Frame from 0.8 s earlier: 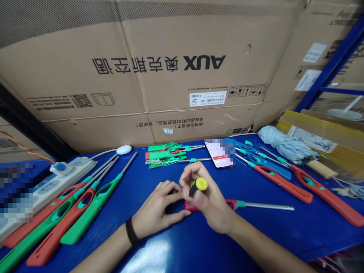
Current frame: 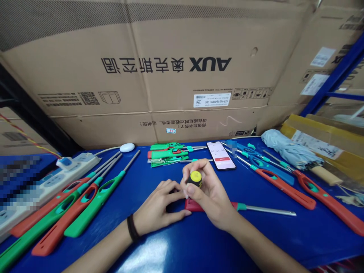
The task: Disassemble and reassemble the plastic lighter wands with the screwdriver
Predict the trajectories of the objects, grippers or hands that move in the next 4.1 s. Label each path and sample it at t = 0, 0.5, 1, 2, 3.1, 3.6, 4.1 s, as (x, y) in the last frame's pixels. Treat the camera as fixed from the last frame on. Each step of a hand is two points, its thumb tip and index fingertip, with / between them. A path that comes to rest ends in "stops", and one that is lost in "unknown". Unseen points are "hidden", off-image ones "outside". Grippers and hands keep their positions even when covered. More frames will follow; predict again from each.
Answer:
black screwdriver with yellow cap: (194, 181) (186, 187) (186, 188) (196, 170) (217, 196) (230, 174) (225, 179)
dark red lighter wand: (232, 206) (233, 209) (239, 220) (218, 207) (204, 216) (141, 204) (74, 192)
left hand: (189, 213)/(191, 198) (187, 212)/(192, 199) (189, 210)/(189, 203) (188, 211)/(189, 197) (190, 220)/(180, 228) unknown
right hand: (189, 185)/(191, 176) (187, 186)/(175, 182) (179, 196)/(179, 183) (183, 165)/(206, 162) (202, 206)/(203, 198) (215, 173)/(216, 174) (211, 178)/(212, 181)

